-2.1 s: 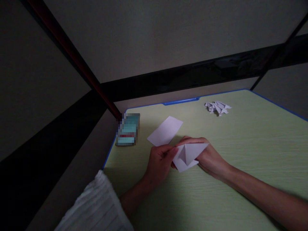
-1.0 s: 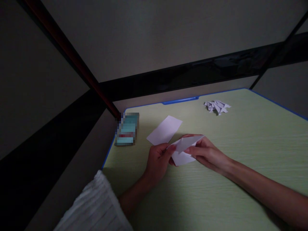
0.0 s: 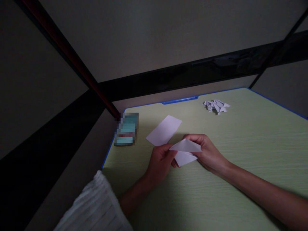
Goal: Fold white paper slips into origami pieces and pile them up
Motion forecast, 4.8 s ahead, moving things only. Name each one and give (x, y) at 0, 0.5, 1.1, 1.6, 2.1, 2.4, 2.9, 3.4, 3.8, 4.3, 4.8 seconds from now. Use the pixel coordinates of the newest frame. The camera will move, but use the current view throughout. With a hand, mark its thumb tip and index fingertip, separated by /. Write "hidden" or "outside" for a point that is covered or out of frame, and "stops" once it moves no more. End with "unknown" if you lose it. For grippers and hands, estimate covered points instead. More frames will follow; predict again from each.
partly folded white origami paper: (184, 152) (180, 148) (184, 155) (182, 153) (179, 145) (181, 147) (187, 154) (184, 155) (180, 150) (178, 152) (177, 151)
left hand: (179, 150)/(181, 157) (171, 147)/(176, 155) (175, 151)/(179, 159) (175, 146)/(175, 160) (172, 143)/(175, 152) (175, 144)/(175, 154) (180, 149)/(181, 153) (179, 147)/(183, 153) (174, 143)/(180, 147) (178, 145)/(178, 147) (176, 144)/(175, 148)
right hand: (182, 153)/(182, 150) (195, 139)/(184, 134) (181, 145)/(185, 150) (179, 148)/(178, 146) (182, 149)/(183, 133) (184, 147)/(181, 139) (185, 148)/(181, 146) (186, 148)/(181, 150) (184, 154)/(175, 148) (179, 152)/(180, 153) (179, 145)/(182, 147)

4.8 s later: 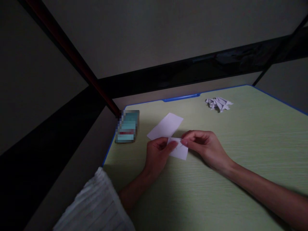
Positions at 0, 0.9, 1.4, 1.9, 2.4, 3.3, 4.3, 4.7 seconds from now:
left hand: (178, 142)/(176, 145) (173, 140)/(171, 150) (177, 142)/(175, 149) (173, 140)/(171, 151) (170, 136)/(171, 150) (172, 139)/(172, 148) (178, 147)/(177, 154) (180, 149)/(177, 156)
right hand: (181, 142)/(183, 144) (180, 144)/(189, 138) (177, 147)/(184, 137) (177, 146)/(184, 148) (184, 142)/(186, 147) (184, 143)/(181, 145) (183, 149)/(181, 150) (180, 145)/(182, 149)

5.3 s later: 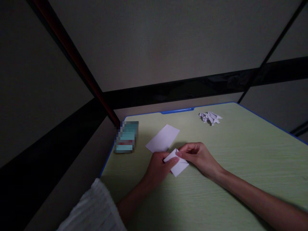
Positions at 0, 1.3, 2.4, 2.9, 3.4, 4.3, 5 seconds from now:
partly folded white origami paper: (177, 162) (176, 164) (176, 163) (171, 153) (174, 155) stops
left hand: (178, 158)/(175, 166) (179, 158)/(176, 166) (179, 159)/(176, 165) (176, 155)/(176, 158) (179, 157)/(179, 158) stops
right hand: (177, 156)/(179, 157) (177, 156)/(183, 162) (177, 156)/(181, 154) (177, 153)/(183, 154) (178, 153)/(182, 147) (180, 150)/(183, 150) (180, 150)/(181, 150)

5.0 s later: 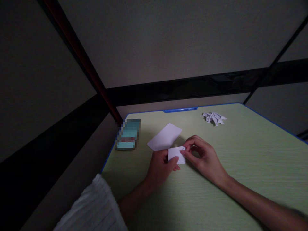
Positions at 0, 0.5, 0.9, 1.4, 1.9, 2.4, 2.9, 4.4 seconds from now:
partly folded white origami paper: (177, 155) (176, 155) (177, 154) (175, 154) (174, 156) (174, 156) (174, 156) (168, 152)
left hand: (179, 158)/(180, 158) (178, 157)/(180, 158) (180, 156)/(181, 160) (179, 154)/(180, 153) (179, 157)/(181, 156) (180, 154)/(182, 155) (177, 151)/(179, 157) (174, 149)/(174, 154)
right hand: (183, 150)/(184, 150) (181, 151)/(187, 151) (180, 153)/(181, 155) (182, 158)/(179, 160) (182, 162)/(177, 164) (182, 159)/(180, 162) (184, 160)/(180, 163) (179, 157)/(178, 161)

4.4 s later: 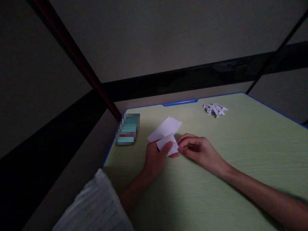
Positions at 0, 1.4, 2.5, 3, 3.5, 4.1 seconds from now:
partly folded white origami paper: (168, 145) (169, 147) (170, 146) (170, 147) (172, 148) (175, 148)
left hand: (174, 142)/(174, 147) (179, 145)/(178, 147) (179, 146)/(179, 150) (179, 145)/(179, 149) (181, 146)/(180, 150) (181, 146)/(180, 157)
right hand: (178, 150)/(178, 153) (177, 150)/(178, 152) (179, 148)/(179, 148) (178, 143)/(180, 149) stops

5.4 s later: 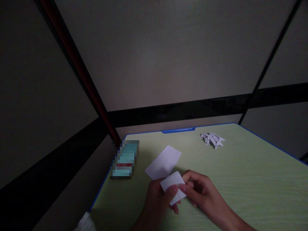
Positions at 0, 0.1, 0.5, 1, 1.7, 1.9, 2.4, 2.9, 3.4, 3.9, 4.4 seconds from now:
partly folded white origami paper: (174, 187) (174, 185) (177, 179) (172, 183) (171, 185) (170, 185) (169, 187) (170, 188) (176, 193) stops
left hand: (179, 185)/(179, 193) (179, 185)/(179, 194) (180, 184)/(176, 189) (175, 181)/(172, 185) (174, 180)/(173, 184) (174, 181)/(173, 186) (170, 179)/(172, 189) (173, 179)/(174, 187) (179, 185)/(177, 197) (180, 185)/(179, 199) (179, 184)/(180, 196)
right hand: (179, 185)/(183, 192) (180, 182)/(184, 189) (178, 189)/(184, 194) (179, 188)/(182, 186) (180, 190)/(176, 193) (179, 192)/(176, 192) (178, 196)/(181, 198) (177, 199)/(176, 191) (180, 188)/(184, 196) (180, 185)/(185, 192) (179, 186)/(182, 188)

